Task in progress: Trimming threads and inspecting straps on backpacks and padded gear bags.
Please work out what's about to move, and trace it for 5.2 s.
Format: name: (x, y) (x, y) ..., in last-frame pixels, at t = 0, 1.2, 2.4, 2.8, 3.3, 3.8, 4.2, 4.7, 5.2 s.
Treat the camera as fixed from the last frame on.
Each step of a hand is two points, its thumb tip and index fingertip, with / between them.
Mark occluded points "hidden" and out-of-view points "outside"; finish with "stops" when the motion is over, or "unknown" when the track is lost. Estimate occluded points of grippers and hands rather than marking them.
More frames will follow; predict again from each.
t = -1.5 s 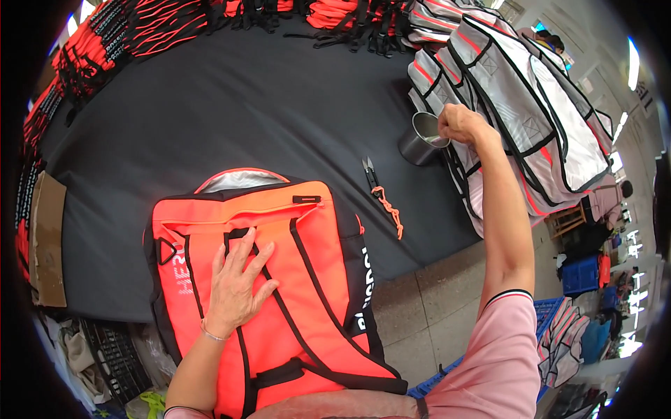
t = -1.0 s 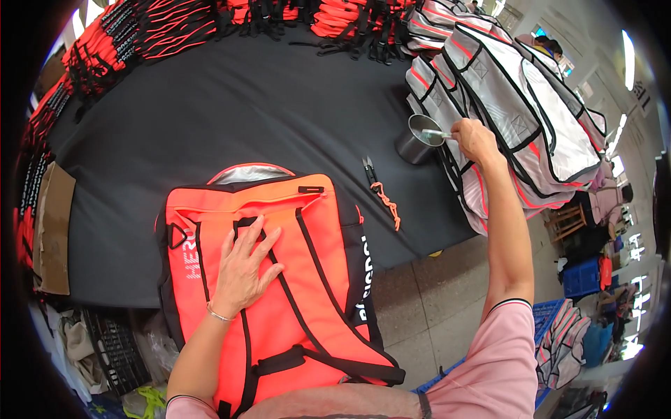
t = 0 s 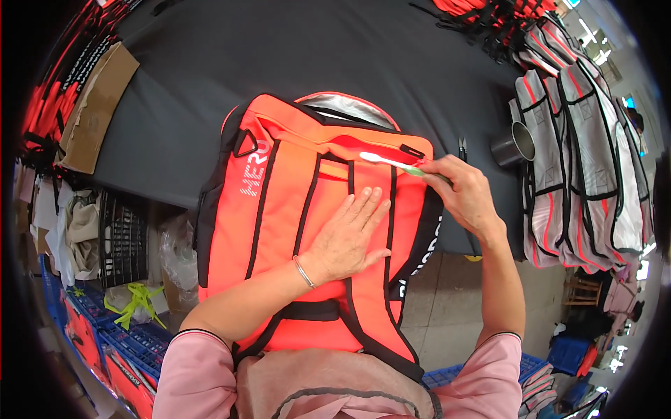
neon orange and black backpack: (318, 230) (318, 230) (317, 224) (319, 224) (321, 224) (323, 224) (315, 227) (313, 232) (324, 248)
green and white toothbrush: (401, 166) (445, 170) (350, 154) (354, 156) (333, 145) (349, 152) (376, 146) (291, 107) (270, 143)
left hand: (387, 253)/(387, 199) (357, 220)/(366, 179) (306, 225)/(295, 176) (303, 226)/(294, 178) unknown
right hand: (427, 178)/(429, 170) (472, 181)/(474, 178) (378, 159)/(379, 153) (387, 164)/(387, 157) (364, 151)/(369, 145) (383, 158)/(385, 152) (416, 149)/(418, 148) (283, 150)/(305, 160) (263, 173)/(278, 191)

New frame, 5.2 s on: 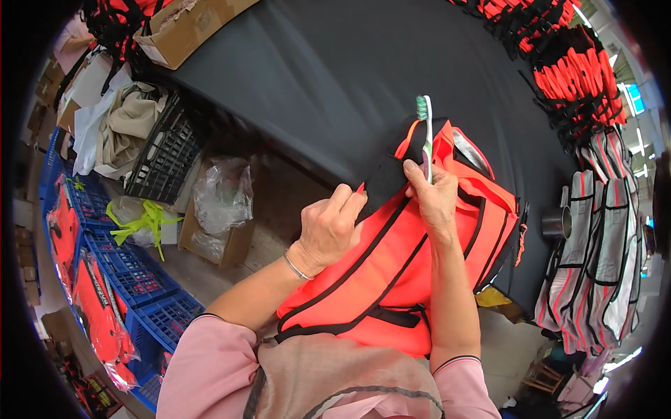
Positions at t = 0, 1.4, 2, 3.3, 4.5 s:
neon orange and black backpack: (409, 246) (431, 233) (412, 240) (413, 234) (380, 236)
green and white toothbrush: (428, 141) (520, 180) stops
black thread snips with orange cord: (524, 218) (537, 221) (403, 189) (455, 184) (338, 194)
left hand: (357, 212)/(358, 202) (384, 188)/(362, 181) (385, 198)/(374, 190) (385, 193)/(366, 187) (331, 270)/(328, 234)
right hand: (406, 162)/(408, 183) (534, 220)/(537, 222) (398, 200)/(413, 190) (448, 192)/(458, 190) (334, 196)/(336, 174)

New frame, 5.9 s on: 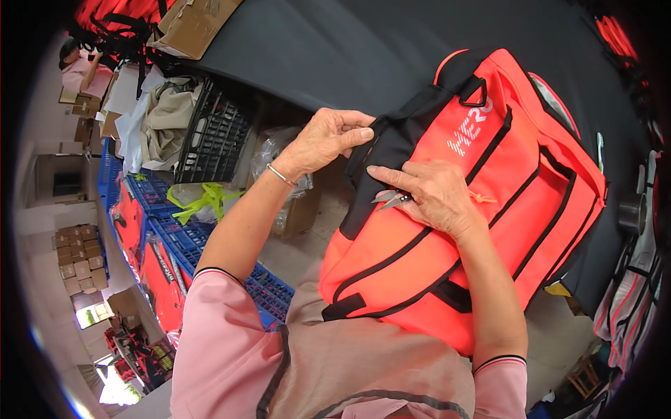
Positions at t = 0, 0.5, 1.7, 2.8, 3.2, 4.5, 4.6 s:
neon orange and black backpack: (472, 199) (468, 200) (455, 218) (453, 216) (449, 224) (446, 231) (447, 230)
black thread snips with orange cord: (396, 199) (393, 208) (409, 149) (405, 216) (395, 217) (413, 213) (411, 217)
left hand: (372, 132)/(377, 128) (356, 168)/(366, 153) (375, 194)/(370, 188) (392, 221)/(387, 216) (390, 222)/(391, 215) (386, 218)/(388, 209) (383, 210)/(385, 209)
right hand: (397, 187)/(388, 170) (403, 202)/(391, 184) (393, 144)/(407, 143) (400, 227)/(420, 205) (396, 225)/(407, 214) (408, 223)/(429, 215) (406, 228)/(426, 218)

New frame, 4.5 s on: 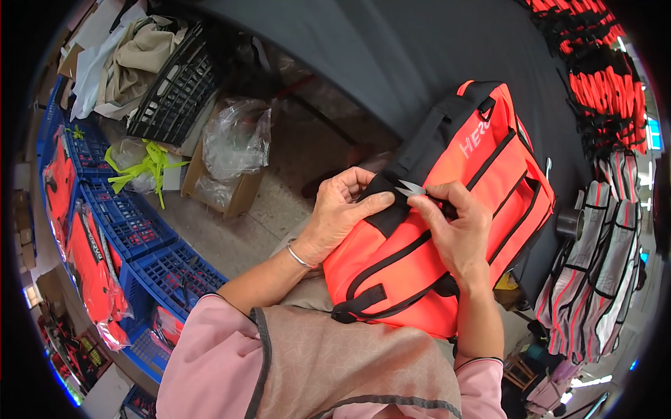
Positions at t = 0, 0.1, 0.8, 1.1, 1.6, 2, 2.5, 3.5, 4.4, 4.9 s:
black thread snips with orange cord: (417, 192) (415, 195) (399, 186) (398, 187) (402, 185) (472, 147) (466, 133) (456, 136) (382, 195) (504, 186)
left hand: (389, 194)/(386, 187) (384, 187)/(381, 187) (382, 200)/(382, 188) (383, 204)/(380, 188) (376, 196)/(373, 183) (406, 147)/(385, 158) (396, 178)/(401, 157) (386, 120)/(387, 122) (365, 229)/(348, 210) (379, 157)/(368, 118)
right hand: (413, 200)/(431, 195) (409, 205)/(429, 197) (395, 195)/(413, 192) (397, 192)/(414, 200) (397, 191)/(416, 194) (453, 145)/(456, 149) (450, 124)/(462, 144) (431, 130)/(446, 135) (375, 203)/(395, 201) (473, 183)/(486, 172)

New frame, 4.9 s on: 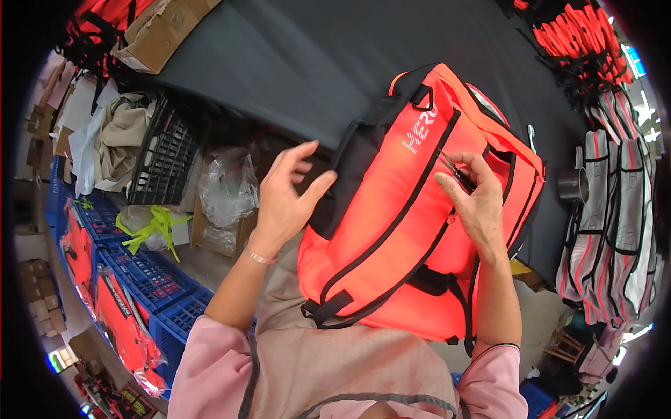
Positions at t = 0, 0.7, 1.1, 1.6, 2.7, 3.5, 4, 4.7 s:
neon orange and black backpack: (421, 204) (390, 189) (379, 187) (418, 201) (392, 181) (581, 67) (472, 160) (404, 180)
black thread snips with orange cord: (457, 174) (554, 232) (558, 218) (563, 232) stops
left hand: (332, 179)/(314, 145) (260, 123)/(262, 115) (253, 125)/(250, 113) (399, 154)/(428, 116) (297, 101)/(293, 87) unknown
right hand: (434, 178)/(450, 161) (544, 226)/(552, 220) (547, 221)/(557, 216) (479, 169)/(499, 149) (481, 173)/(487, 180) unknown

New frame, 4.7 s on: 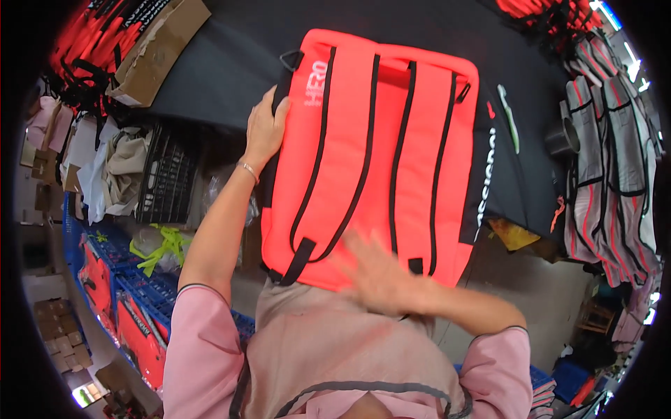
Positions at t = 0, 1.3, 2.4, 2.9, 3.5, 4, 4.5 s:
neon orange and black backpack: (375, 168) (357, 187) (363, 174) (366, 162) stops
left hand: (287, 99)/(274, 88) (352, 245)/(360, 198) (314, 253)/(307, 250) (372, 158)/(367, 116) (390, 224)/(396, 189) (388, 265)/(397, 222) (382, 274)/(391, 232)
right hand: (350, 284)/(339, 251) (420, 158)/(401, 135) (417, 210)/(389, 182) (419, 145)/(416, 132) (336, 118)/(341, 88) (337, 139)/(337, 110) (388, 140)/(401, 112)

